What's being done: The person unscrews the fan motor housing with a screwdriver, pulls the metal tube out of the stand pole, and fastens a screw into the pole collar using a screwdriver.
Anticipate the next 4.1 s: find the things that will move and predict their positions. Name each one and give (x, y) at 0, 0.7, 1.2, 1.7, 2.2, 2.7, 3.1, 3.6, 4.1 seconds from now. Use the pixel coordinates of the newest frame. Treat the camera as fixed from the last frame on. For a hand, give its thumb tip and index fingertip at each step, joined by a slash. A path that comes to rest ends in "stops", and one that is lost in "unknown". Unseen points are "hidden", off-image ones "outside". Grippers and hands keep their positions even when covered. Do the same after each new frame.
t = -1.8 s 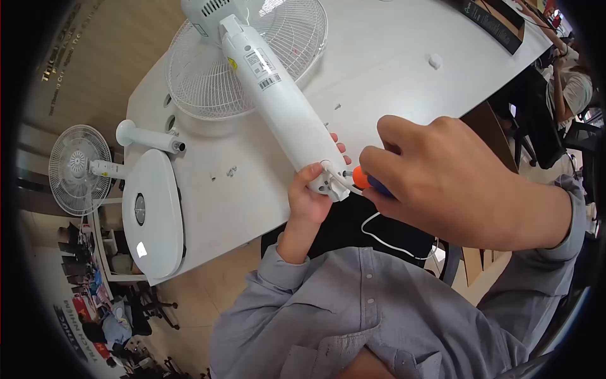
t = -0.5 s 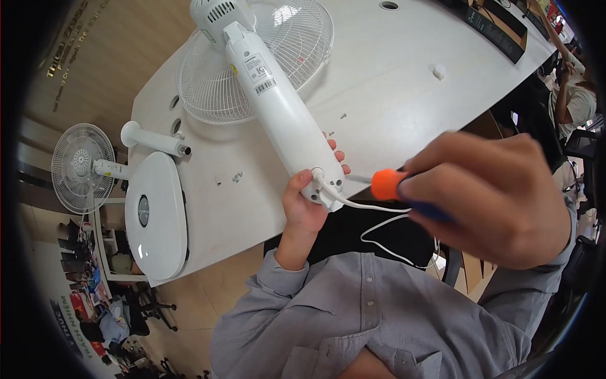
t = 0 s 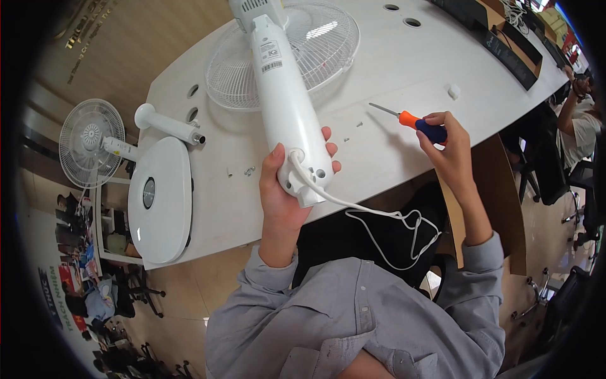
orange and blue screwdriver: (415, 122) (405, 118) (405, 120) (404, 117) (404, 117) (403, 115) (404, 117) stops
white stand pole with knob: (169, 125) (169, 125) (169, 125) (169, 125) (164, 125) (159, 119) (145, 100) (108, 126) (122, 188)
chrome metal tube: (200, 139) (200, 139) (200, 139) (200, 139) (202, 137) (190, 128) (145, 145) (130, 239) (166, 308)
left hand: (270, 145)/(308, 119) (267, 175)/(316, 141) (270, 210)/(291, 167) (187, 159)/(183, 135) (183, 137)/(197, 119) (179, 134)/(185, 118) (141, 144)/(140, 119) (125, 203)/(112, 202) (153, 271)/(141, 278)
right hand: (422, 132)/(432, 123) (408, 130)/(417, 117) (406, 132)/(414, 113) (407, 123)/(416, 107) stops

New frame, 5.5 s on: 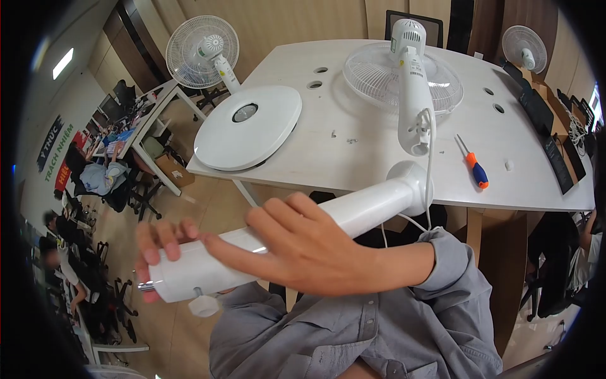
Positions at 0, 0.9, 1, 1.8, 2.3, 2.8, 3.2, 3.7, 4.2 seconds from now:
white stand pole with knob: (308, 227) (345, 180) (353, 171) (370, 157) (371, 166) (371, 163) (370, 164) (372, 163) (380, 189)
chrome metal tube: (146, 286) (315, 118) (323, 114) (344, 103) (340, 94) (341, 94) (344, 93) (343, 91) (364, 129)
left hand: (148, 304)/(131, 276) (280, 104)/(333, 111) (288, 95)/(341, 102) (320, 85)/(348, 82) (313, 72)/(335, 68) (316, 74)/(339, 70) (316, 77)/(343, 70) (327, 83)/(340, 62) (356, 136)/(369, 109)
right hand: (259, 253)/(211, 235) (335, 207)/(354, 153) (340, 205)/(359, 151) (353, 191)/(371, 146) (353, 191)/(373, 146) (353, 187)/(373, 142) (355, 187)/(371, 144) (359, 184)/(370, 140) (370, 203)/(375, 162)

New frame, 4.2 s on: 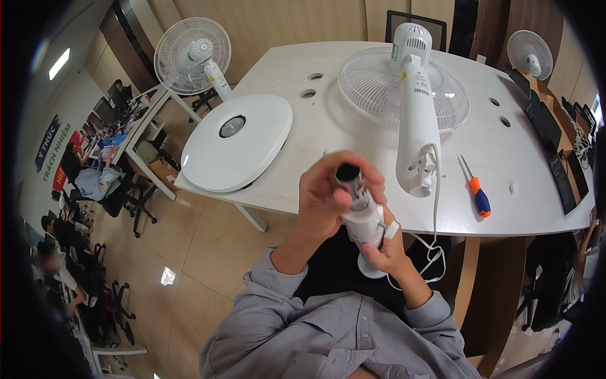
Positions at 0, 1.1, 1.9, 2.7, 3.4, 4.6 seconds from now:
white stand pole with knob: (369, 241) (375, 255) (375, 252) (369, 255) (364, 258) (380, 264)
chrome metal tube: (352, 185) (410, 276) (414, 296) (419, 277) (256, 144) (356, 208)
left hand: (340, 201)/(361, 155) (411, 297)/(425, 261) (411, 312)/(430, 274) (426, 322)/(422, 168) (63, 51)/(93, 7) (287, 117)/(296, 120)
right hand: (359, 245)/(368, 199) (366, 260)/(369, 242) (369, 263)/(371, 245) (363, 268)/(368, 240) (350, 269)/(353, 246) (378, 278)/(393, 258)

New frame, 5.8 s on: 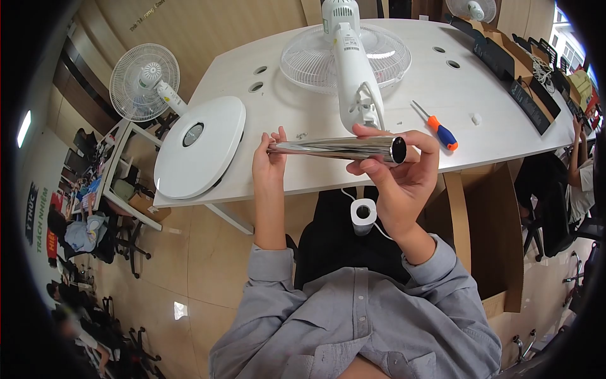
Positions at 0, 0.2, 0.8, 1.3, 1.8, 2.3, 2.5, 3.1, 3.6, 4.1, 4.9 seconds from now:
white stand pole with knob: (363, 220) (363, 220) (363, 220) (363, 220) (363, 220) (363, 220) (363, 220) (363, 220) (363, 219) (364, 227) (376, 235)
chrome metal tube: (336, 149) (333, 154) (330, 195) (392, 107) (413, 143) (402, 140) (402, 201) (365, 196) (371, 207) (369, 213) (371, 214)
left hand: (262, 132)/(267, 138) (264, 131)/(270, 136) (286, 139)/(290, 130) (311, 165)/(331, 161) (363, 218)/(367, 200) (357, 215)/(362, 201) (353, 212)/(361, 196) (348, 217)/(357, 197) (366, 227)/(364, 200) (374, 233)/(367, 199) (370, 223)/(370, 199)
right hand: (356, 165)/(395, 136) (350, 174)/(389, 146) (318, 244)/(338, 202) (516, 105)/outside unknown

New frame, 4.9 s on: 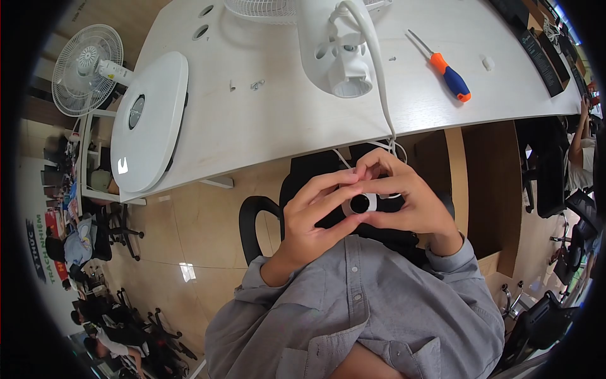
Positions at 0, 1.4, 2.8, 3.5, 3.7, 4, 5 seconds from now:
white stand pole with knob: (365, 204) (353, 196) (355, 192) (351, 190) (355, 192) (360, 193) (363, 185)
chrome metal tube: (360, 204) (353, 193) (352, 193) (358, 190) (360, 192) (363, 192) (357, 189)
small silver screw: (392, 59) (397, 56) (392, 175) (389, 179) (425, 103) (390, 56) hidden
small silver screw: hidden (378, 70) (378, 70) (378, 70) (378, 70) (378, 70) (414, 92)
left hand: (360, 214)/(358, 185) (356, 204)/(355, 179) (354, 201)/(353, 179) (363, 199)/(360, 178) (363, 200)/(362, 178) (365, 200)/(364, 178) (360, 200)/(359, 174)
right hand: (367, 221)/(350, 191) (402, 67)/(399, 52) (398, 178)/(396, 172) (391, 186)/(389, 177) (422, 110)/(424, 107) (393, 62)/(392, 61) (419, 96)/(413, 93)

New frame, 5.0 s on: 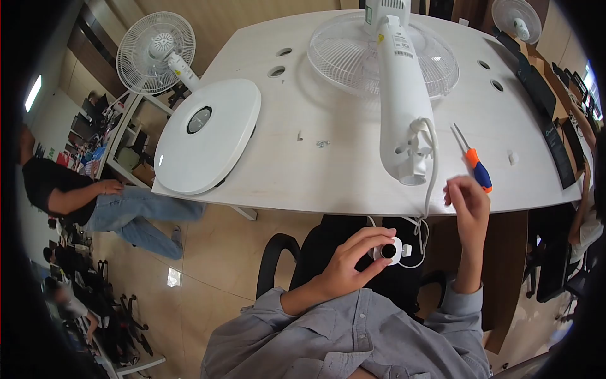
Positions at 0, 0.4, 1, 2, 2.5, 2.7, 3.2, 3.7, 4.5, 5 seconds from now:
white stand pole with knob: (389, 250) (392, 252) (391, 255) (338, 253) (327, 253) (323, 254) (336, 258) (378, 252) (410, 254) (409, 253)
chrome metal tube: (388, 251) (390, 252) (391, 255) (339, 254) (328, 254) (325, 253) (339, 256) (377, 254) (407, 255) (406, 255)
small silver screw: (448, 183) (406, 240) (447, 201) hidden hidden hidden hidden (429, 162) stops
small silver screw: (283, 81) (283, 81) (283, 81) (283, 81) (279, 81) hidden hidden hidden (428, 255) (426, 252)
left hand: (388, 260)/(393, 240) (391, 260)/(395, 243) (390, 264)/(396, 245) (344, 262)/(339, 242) (333, 262)/(324, 245) (330, 262)/(321, 243) (343, 264)/(337, 245) (378, 260)/(378, 243) (406, 262)/(412, 244) (407, 264)/(410, 243)
right hand: (451, 187)/(447, 184) (412, 242)/(410, 235) (448, 209)/(449, 204) (317, 115)/(306, 102) (295, 86)/(284, 82) (294, 86)/(293, 87) (312, 97)/(309, 97) (440, 193)/(438, 186) (428, 259)/(428, 254) (425, 258)/(432, 251)

